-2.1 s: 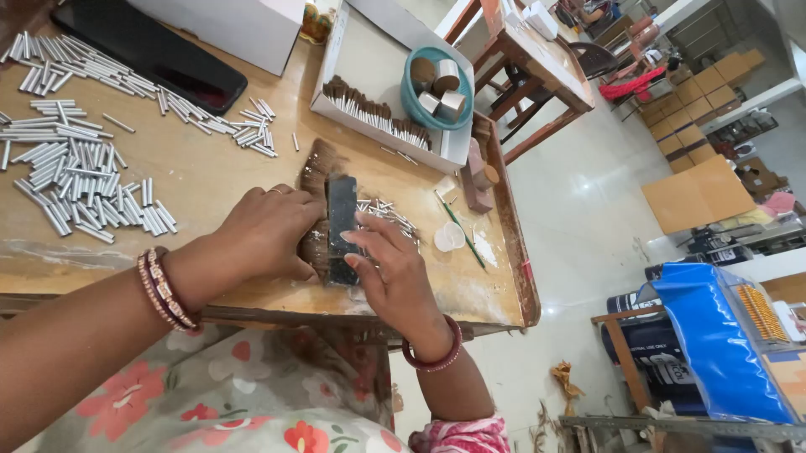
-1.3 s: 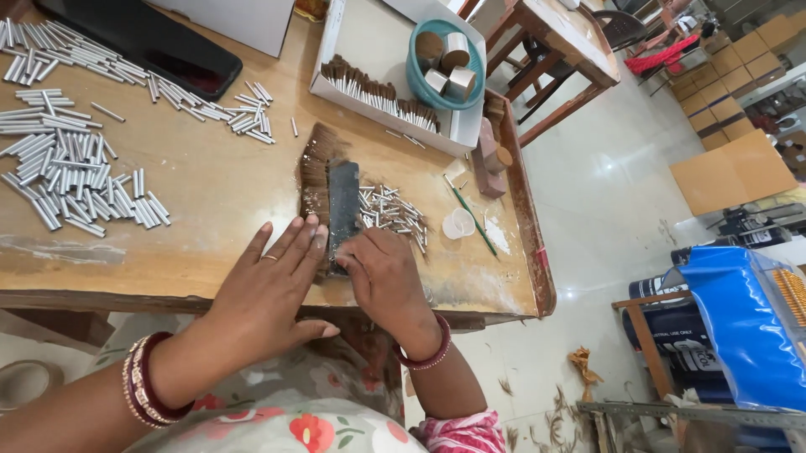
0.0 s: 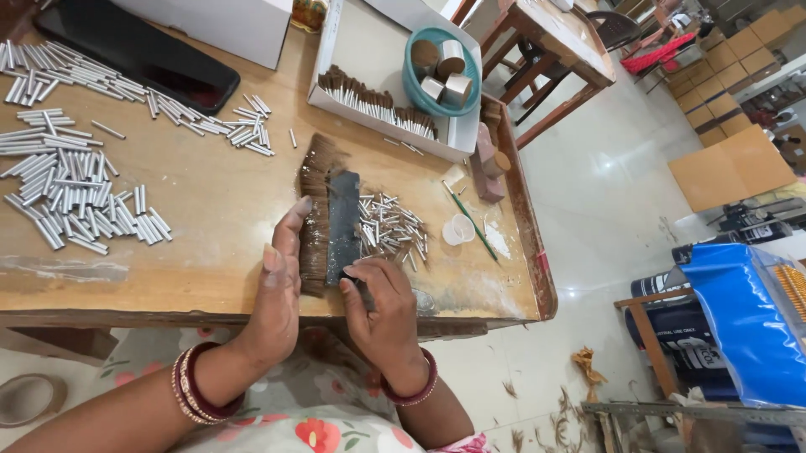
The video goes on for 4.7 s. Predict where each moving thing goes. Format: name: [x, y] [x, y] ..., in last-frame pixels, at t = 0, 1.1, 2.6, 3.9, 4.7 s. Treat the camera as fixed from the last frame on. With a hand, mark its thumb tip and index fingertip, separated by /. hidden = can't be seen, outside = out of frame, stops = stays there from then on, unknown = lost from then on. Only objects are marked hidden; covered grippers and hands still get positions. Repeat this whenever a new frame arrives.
tuft of brown bristles: hidden [326, 273] [370, 293] [376, 307] [376, 315]
left hand: [265, 251]/[300, 200] [308, 286]/[303, 271] [284, 239]/[283, 231] [345, 287]/[352, 289] [349, 305]/[351, 309]
right hand: [347, 282]/[350, 269] [342, 269]/[344, 261] [373, 289]/[374, 287] [378, 308]/[386, 302] [371, 313]/[383, 307]

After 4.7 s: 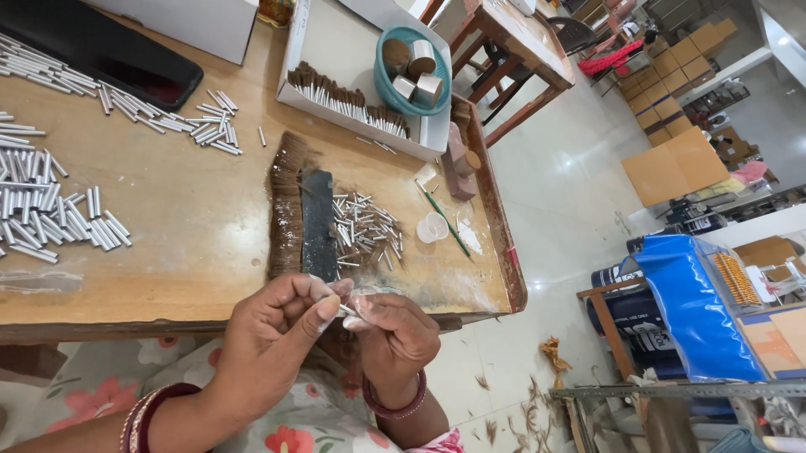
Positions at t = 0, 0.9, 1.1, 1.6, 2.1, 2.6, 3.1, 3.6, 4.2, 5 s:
small silver tube: hidden hidden hidden hidden hidden hidden hidden hidden [179, 171] [341, 290]
tuft of brown bristles: hidden hidden hidden hidden [323, 295] [303, 289] [320, 301] [373, 287] [373, 287] [354, 295]
left hand: [328, 304]/[330, 308] [251, 252]/[262, 204] [261, 243]/[239, 191] [285, 298]/[281, 279] [316, 297]/[304, 304] [279, 289]/[277, 294] [300, 297]/[292, 301] [63, 162]/[63, 155] [169, 186]/[182, 172] [324, 281]/[330, 281]
right hand: [351, 312]/[363, 305] [325, 282]/[331, 274] [300, 284]/[302, 275] [301, 283]/[303, 276] [331, 303]/[336, 294] [338, 315]/[339, 296] [326, 290]/[330, 294] [371, 284]/[374, 279] [365, 284]/[370, 281] [359, 298]/[361, 292]

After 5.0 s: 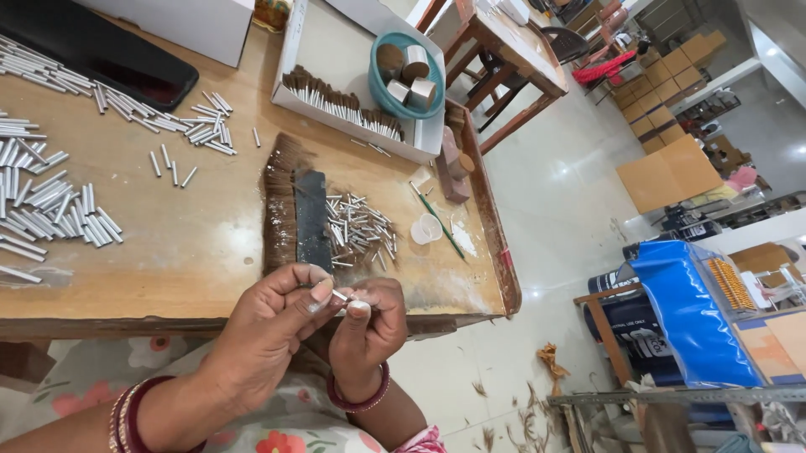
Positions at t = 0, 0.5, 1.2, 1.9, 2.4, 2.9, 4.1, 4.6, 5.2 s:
small silver tube: [339, 296] [336, 303] [340, 313] hidden hidden hidden hidden hidden hidden
tuft of brown bristles: [351, 301] [353, 311] [350, 317] hidden hidden hidden hidden hidden hidden
tuft of brown bristles: hidden hidden hidden hidden hidden hidden [329, 305] [385, 289] [358, 298]
left hand: [321, 287]/[327, 286] [319, 303]/[328, 300] [325, 314]/[332, 315] [291, 292]/[282, 214] [253, 254]/[214, 191] [280, 299]/[275, 273] [321, 303]/[307, 312] [200, 177]/[205, 162] [326, 280]/[332, 283]
right hand: [356, 304]/[358, 297] [329, 327]/[366, 290] [341, 315]/[353, 311] [325, 289]/[332, 281] [310, 303]/[319, 295] [293, 285]/[296, 278] [332, 302]/[336, 301] [385, 288]/[386, 284] [369, 305]/[364, 298]

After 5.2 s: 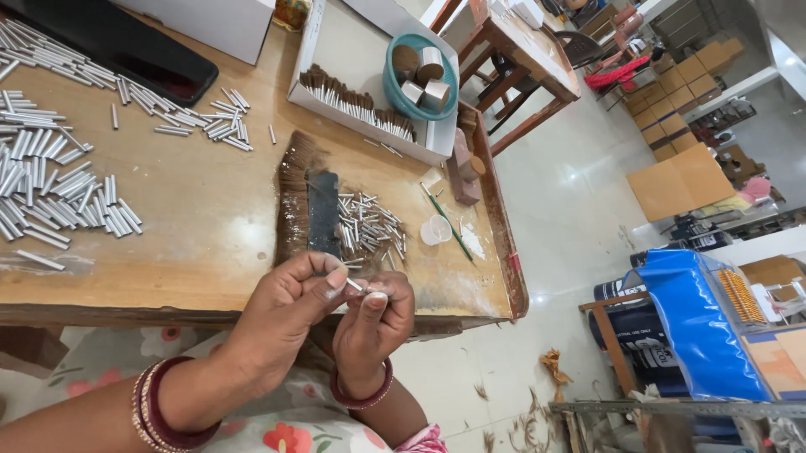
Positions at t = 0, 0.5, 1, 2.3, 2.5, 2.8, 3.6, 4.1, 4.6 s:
small silver tube: [354, 286] [347, 300] [349, 304] hidden hidden hidden hidden hidden hidden
tuft of brown bristles: [368, 293] [356, 303] [362, 311] hidden hidden hidden hidden hidden hidden
tuft of brown bristles: hidden hidden hidden hidden hidden hidden [321, 272] [336, 302] [373, 292]
left hand: [337, 274]/[343, 277] [335, 293]/[340, 292] [332, 301]/[335, 305] [296, 298]/[295, 207] [311, 286]/[296, 202] [274, 250]/[238, 191] [281, 285]/[279, 272] [328, 301]/[314, 310] [249, 200]/[249, 197]
right hand: [380, 300]/[374, 293] [351, 302]/[364, 299] [348, 318]/[371, 300] [349, 267]/[362, 244] [327, 288]/[334, 273] [310, 289]/[316, 278] [339, 270]/[342, 263] [332, 313]/[342, 290] [374, 292]/[375, 288]

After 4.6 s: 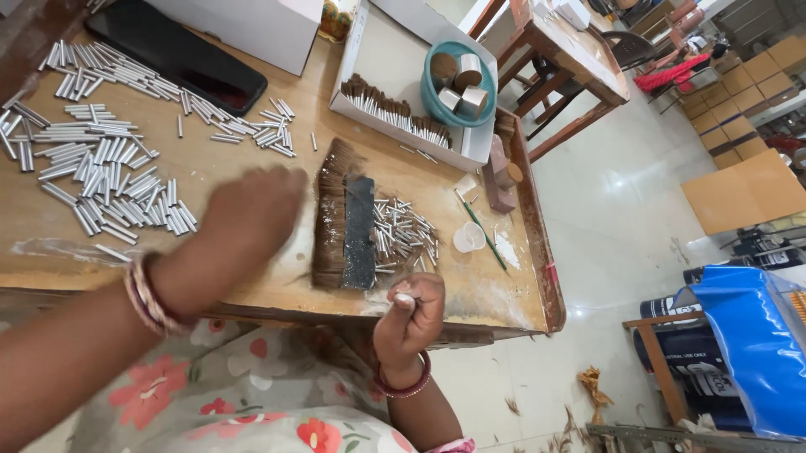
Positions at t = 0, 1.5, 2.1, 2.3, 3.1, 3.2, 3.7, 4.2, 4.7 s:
tuft of brown bristles: [403, 296] [387, 307] [393, 317] hidden hidden hidden hidden hidden hidden
tuft of brown bristles: hidden hidden hidden hidden hidden hidden hidden [337, 272] [365, 292]
left hand: [288, 199]/[288, 197] [367, 297]/[372, 299] [364, 306]/[368, 309] [364, 309]/[367, 314] [338, 287]/[330, 210] [351, 288]/[336, 218] [301, 270]/[293, 224] [314, 281]/[313, 269] [360, 292]/[346, 296]
right hand: [404, 295]/[405, 292] [379, 309]/[395, 306] [383, 315]/[399, 311] [377, 312]/[387, 309] [355, 288]/[367, 272] [353, 288]/[366, 274] [325, 275]/[331, 271] [350, 267]/[353, 261] [371, 292]/[377, 284]

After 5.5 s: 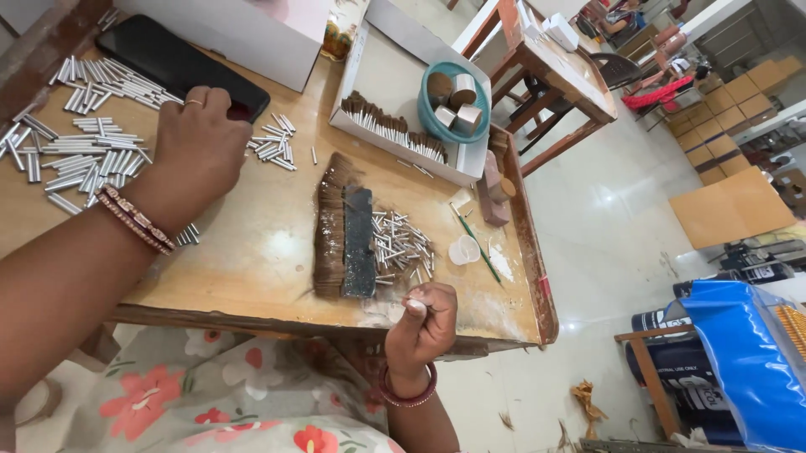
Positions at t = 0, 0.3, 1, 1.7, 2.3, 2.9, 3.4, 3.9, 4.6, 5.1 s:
small silver tube: [284, 180] [305, 191] [378, 310] [380, 320] [380, 325] hidden hidden hidden hidden hidden
tuft of brown bristles: [416, 302] [405, 303] [392, 318] [389, 324] [386, 329] hidden hidden hidden hidden hidden
tuft of brown bristles: hidden hidden hidden hidden hidden hidden hidden hidden [328, 289] [354, 300]
left hand: [237, 147]/[235, 136] [301, 195]/[302, 189] [364, 300]/[368, 300] [362, 317]/[365, 319] [361, 323]/[371, 324] [341, 290]/[338, 264] [357, 295]/[342, 226] [308, 272]/[323, 220] [318, 306]/[317, 279] [334, 299]/[325, 280]
right hand: [417, 302]/[417, 297] [405, 303]/[407, 298] [400, 323]/[401, 317] [390, 325]/[402, 324] [381, 326]/[392, 324] [389, 289]/[390, 293] [358, 299]/[364, 292] [405, 297]/[380, 237] [334, 293]/[337, 288] [367, 302]/[371, 296]

